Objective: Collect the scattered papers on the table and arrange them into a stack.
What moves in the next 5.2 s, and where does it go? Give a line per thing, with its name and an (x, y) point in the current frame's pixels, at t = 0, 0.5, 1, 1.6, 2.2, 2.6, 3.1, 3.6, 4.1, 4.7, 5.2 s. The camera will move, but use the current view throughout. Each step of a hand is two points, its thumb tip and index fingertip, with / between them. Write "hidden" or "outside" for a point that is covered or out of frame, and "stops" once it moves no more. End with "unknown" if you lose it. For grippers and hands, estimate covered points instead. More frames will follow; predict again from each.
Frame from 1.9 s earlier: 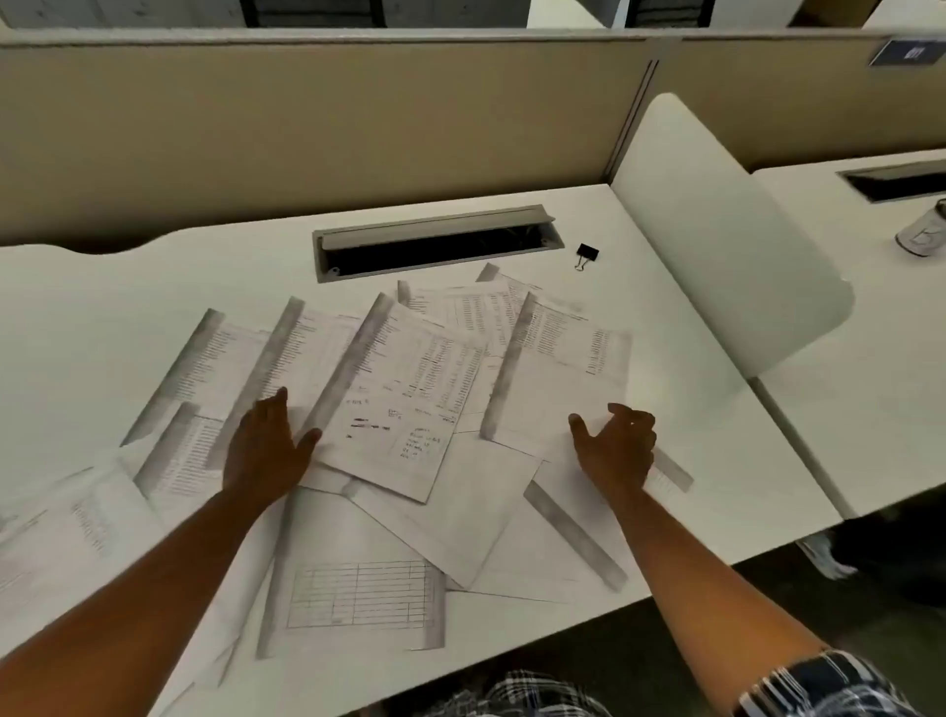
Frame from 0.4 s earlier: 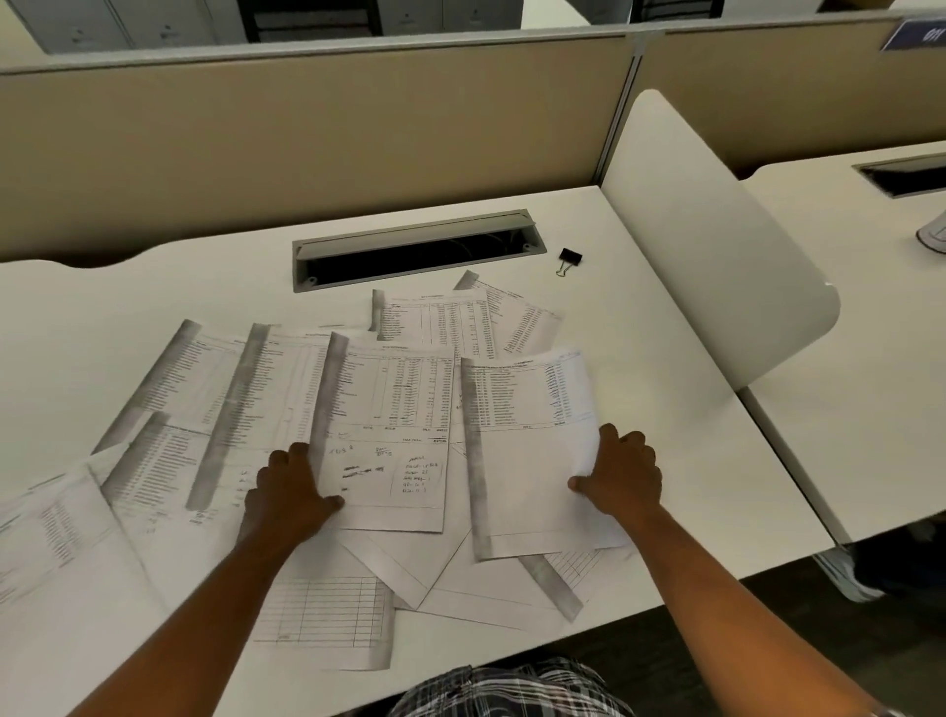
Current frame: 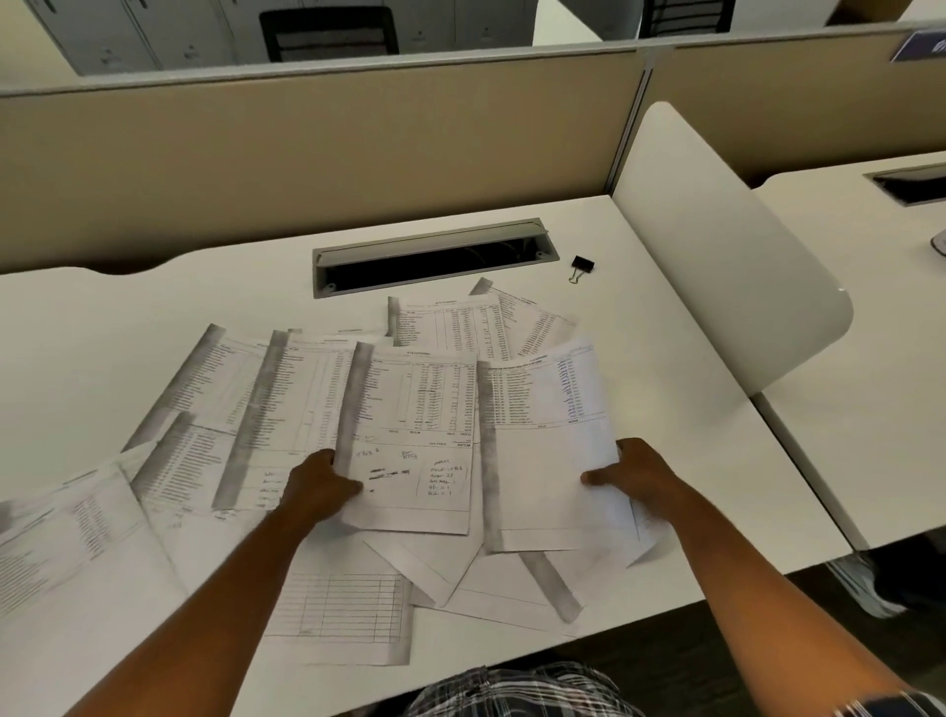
stack of printed papers: (406, 439) (370, 447) (283, 512) (267, 484) (246, 508) (311, 509) (303, 496) (290, 422) (338, 432) (329, 427) (326, 433)
printed sheets with tables: (550, 448) (586, 425) (559, 430) (454, 451) (376, 454) (362, 500) hidden hidden hidden hidden hidden
printed sheets with handwritten notes: (451, 328) (453, 358) (422, 337) stops
left hand: (365, 489)/(340, 463) (315, 482)/(298, 451) (259, 589)/(263, 548) (263, 565)/(240, 539) (231, 555)/(204, 537) (224, 557)/(220, 534) (219, 580)/(207, 527) (182, 463)/(190, 461) (289, 437)/(266, 437) (251, 426)/(228, 409) (260, 451)/(241, 440)
right hand: (579, 483)/(598, 462) (610, 473)/(610, 448) (578, 474)/(577, 442) (489, 492)/(481, 461) (400, 491)/(403, 468) (398, 513)/(406, 494) (347, 499)/(371, 476) (345, 444)/(376, 390) (364, 433)/(379, 423) (361, 415)/(378, 376) (342, 436)/(366, 395)

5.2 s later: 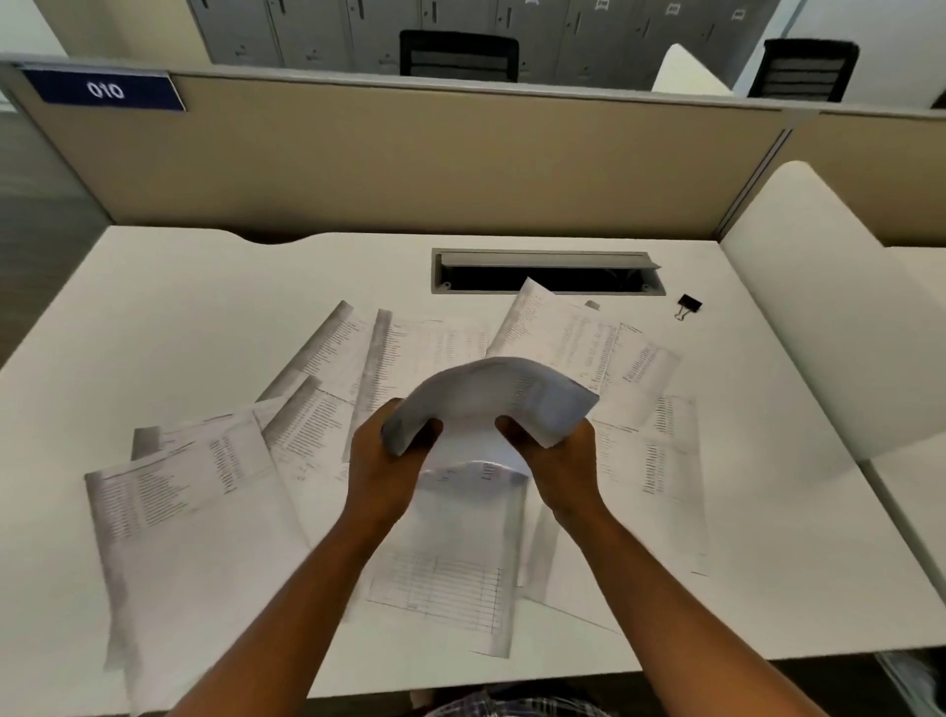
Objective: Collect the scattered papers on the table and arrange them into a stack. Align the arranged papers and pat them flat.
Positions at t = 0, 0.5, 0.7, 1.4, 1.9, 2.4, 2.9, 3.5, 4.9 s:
stack of printed papers: (485, 414) (466, 406) (447, 423) (444, 425) (432, 437) (393, 416) (417, 486) (422, 480) (427, 472)
printed sheet with a table: (628, 510) (628, 510) (628, 510) (628, 510) (628, 510) (628, 510) (625, 522) (614, 521) (485, 528)
left hand: (436, 418)/(426, 405) (399, 447)/(398, 436) (370, 439)/(362, 422) (363, 440)/(352, 427) (389, 428)/(346, 348) (342, 418)/(331, 410) (385, 487)/(377, 482) (376, 476)/(371, 456) (397, 495)/(387, 465)
right hand: (502, 420)/(526, 386) (499, 430)/(512, 408) (532, 431)/(549, 409) (507, 449)/(510, 429) (528, 434)/(521, 421) (586, 442)/(628, 433) (617, 491)/(698, 504) (649, 499)/(653, 480) (516, 465)/(527, 461)

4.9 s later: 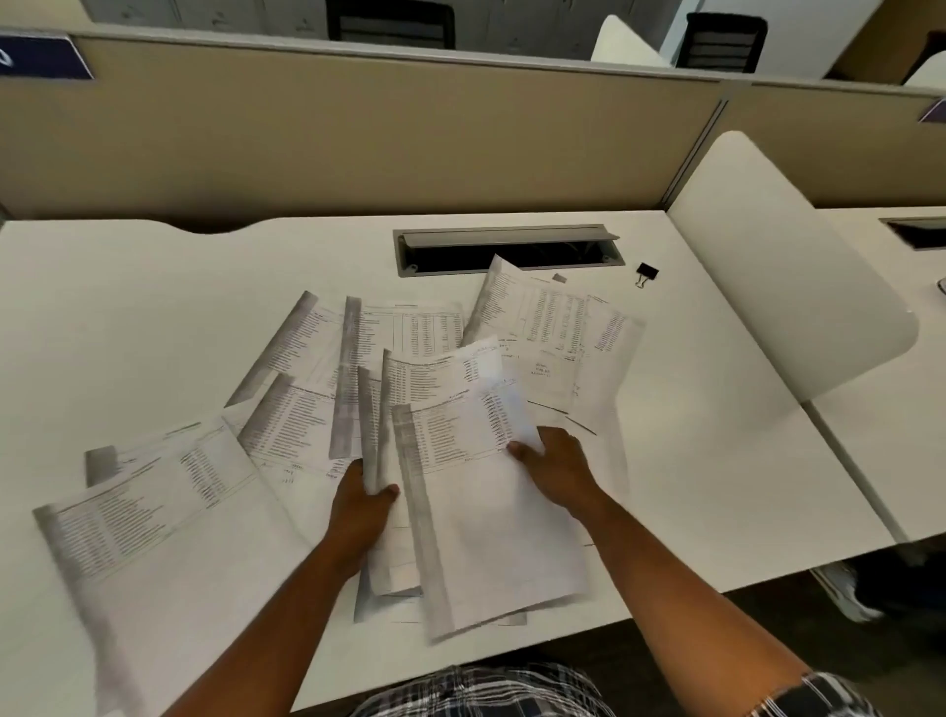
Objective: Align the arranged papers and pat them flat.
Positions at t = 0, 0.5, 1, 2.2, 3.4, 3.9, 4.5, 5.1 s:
stack of printed papers: (421, 458) (447, 476) (466, 425) (518, 384) (529, 410) (511, 418) (499, 429) (498, 466)
left hand: (394, 486)/(378, 458) (412, 474)/(382, 462) (416, 454)/(396, 410) (440, 412)/(386, 383) (450, 443)/(443, 421) (449, 460)/(417, 445) (451, 479)/(437, 468) (487, 533)/(467, 524)
right hand: (510, 440)/(518, 435) (496, 425)/(512, 412) (500, 413)/(514, 393) (539, 374)/(551, 366) (583, 409)/(595, 373) (583, 426)/(584, 397) (571, 451)/(578, 422) (582, 421)/(557, 431)

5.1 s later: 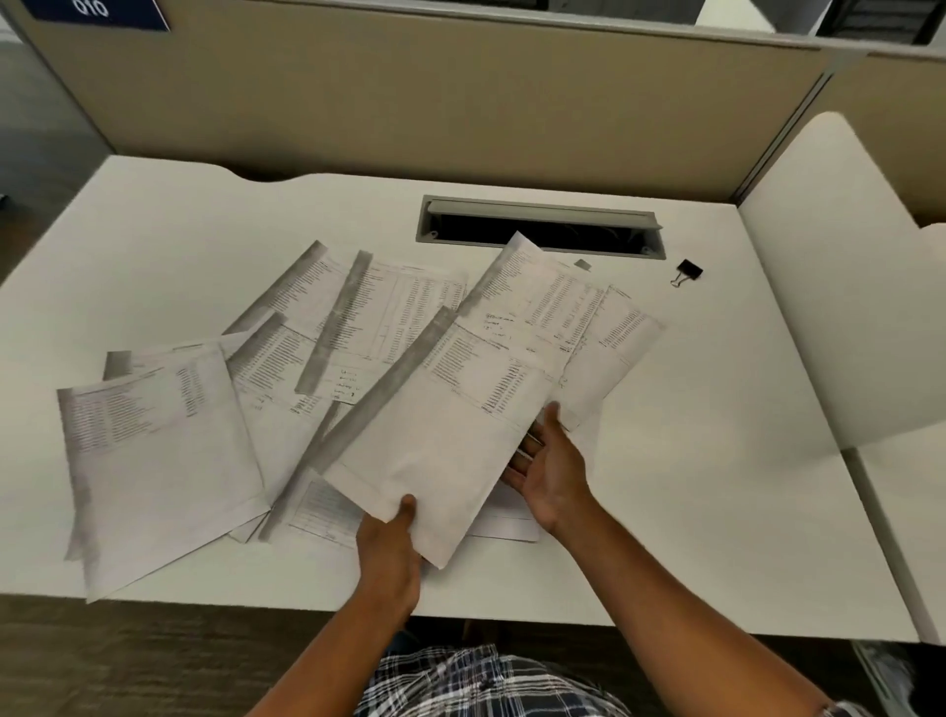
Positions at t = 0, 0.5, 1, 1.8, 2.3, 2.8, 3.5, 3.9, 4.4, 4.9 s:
stack of printed papers: (440, 436) (475, 439) (492, 387) (448, 376) (401, 457) (402, 450) (402, 454) (405, 451) (423, 469) (437, 466)
printed sheets with handwritten notes: (532, 303) (532, 303) (532, 303) (532, 303) (532, 303) (540, 318) (602, 339) (649, 274) (647, 227) (487, 387)
left hand: (411, 497)/(401, 485) (404, 422)/(411, 420) (406, 393)/(405, 369) (375, 408)/(374, 389) (347, 458)/(342, 433) (349, 461)/(346, 438) (348, 463)/(342, 439) (348, 458)/(343, 441) (362, 435)/(361, 419) (382, 408)/(401, 422)
right hand: (537, 409)/(511, 415) (523, 431)/(525, 400) (540, 386)/(563, 356) (525, 403)/(540, 384) (544, 367)/(613, 391) (546, 382)/(591, 388) (607, 410)/(624, 383) (662, 358)/(671, 318) (672, 292)/(670, 243) (532, 422)/(559, 372)

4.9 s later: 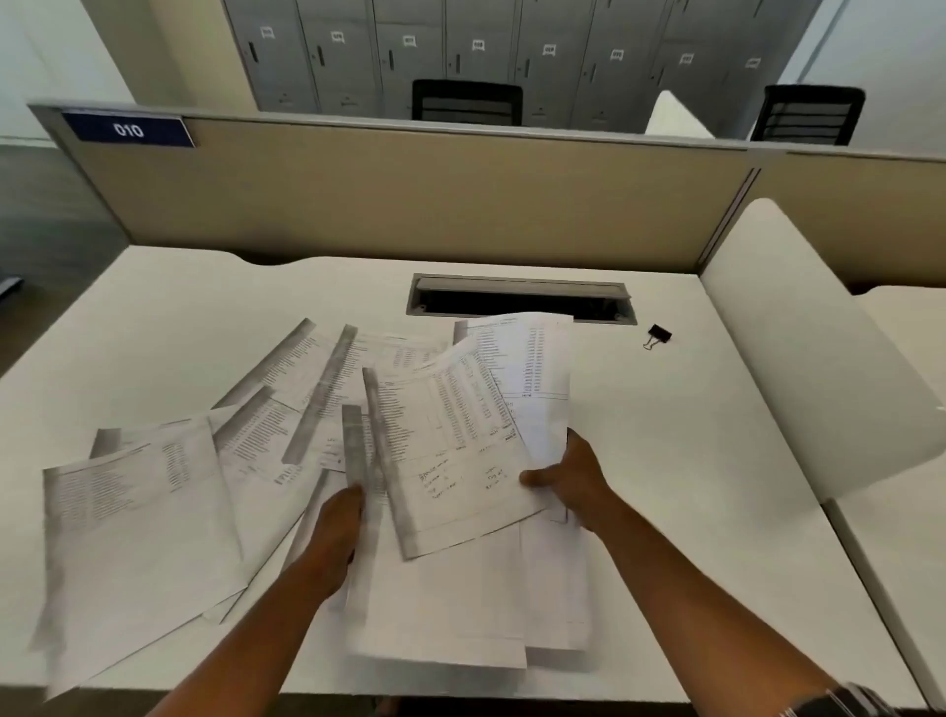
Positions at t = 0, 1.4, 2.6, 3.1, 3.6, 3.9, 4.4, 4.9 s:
stack of printed papers: (421, 532) (371, 495) (382, 405) (378, 445) (377, 415) (381, 409) (410, 414) (408, 411)
printed sheets with handwritten notes: (466, 451) (432, 486) hidden hidden hidden hidden hidden hidden
left hand: (368, 476)/(386, 489) (342, 511)/(347, 499) (339, 429)/(304, 403) (343, 424)/(315, 396) (324, 391)/(311, 375) (313, 384)/(307, 383) (379, 399)/(346, 381) (380, 408)/(335, 381)
right hand: (512, 484)/(537, 435) (518, 480)/(517, 434) (431, 409)/(466, 381) (411, 428)/(449, 390) (413, 427)/(460, 391) (431, 423)/(459, 398) (436, 422)/(457, 406) (428, 420)/(461, 391)

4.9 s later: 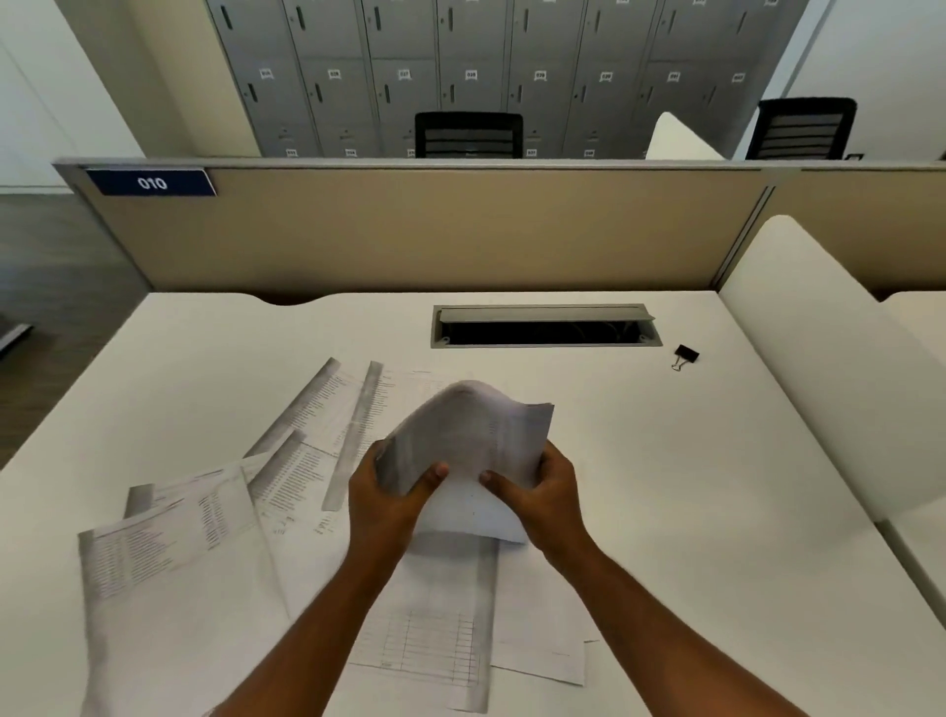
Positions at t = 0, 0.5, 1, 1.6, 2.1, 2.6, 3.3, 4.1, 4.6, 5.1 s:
stack of printed papers: (466, 458) (457, 471) (475, 453) (431, 444) (442, 479) (461, 463) (458, 471) (454, 479) (503, 424) (490, 418)
left hand: (439, 459)/(391, 432) (436, 465)/(400, 439) (431, 470)/(381, 442) (351, 466)/(341, 452) (379, 483)/(361, 466) (388, 479)/(365, 458) (395, 498)/(361, 470) (379, 478)/(374, 463) (389, 471)/(358, 452) (410, 388)/(419, 392)
right hand: (485, 466)/(515, 433) (486, 469)/(511, 439) (513, 439)/(528, 429) (559, 436)/(566, 410) (522, 483)/(535, 456) (529, 476)/(544, 450) (525, 491)/(537, 464) (545, 482)/(587, 467) (531, 444)/(544, 425) (536, 417)/(548, 401)

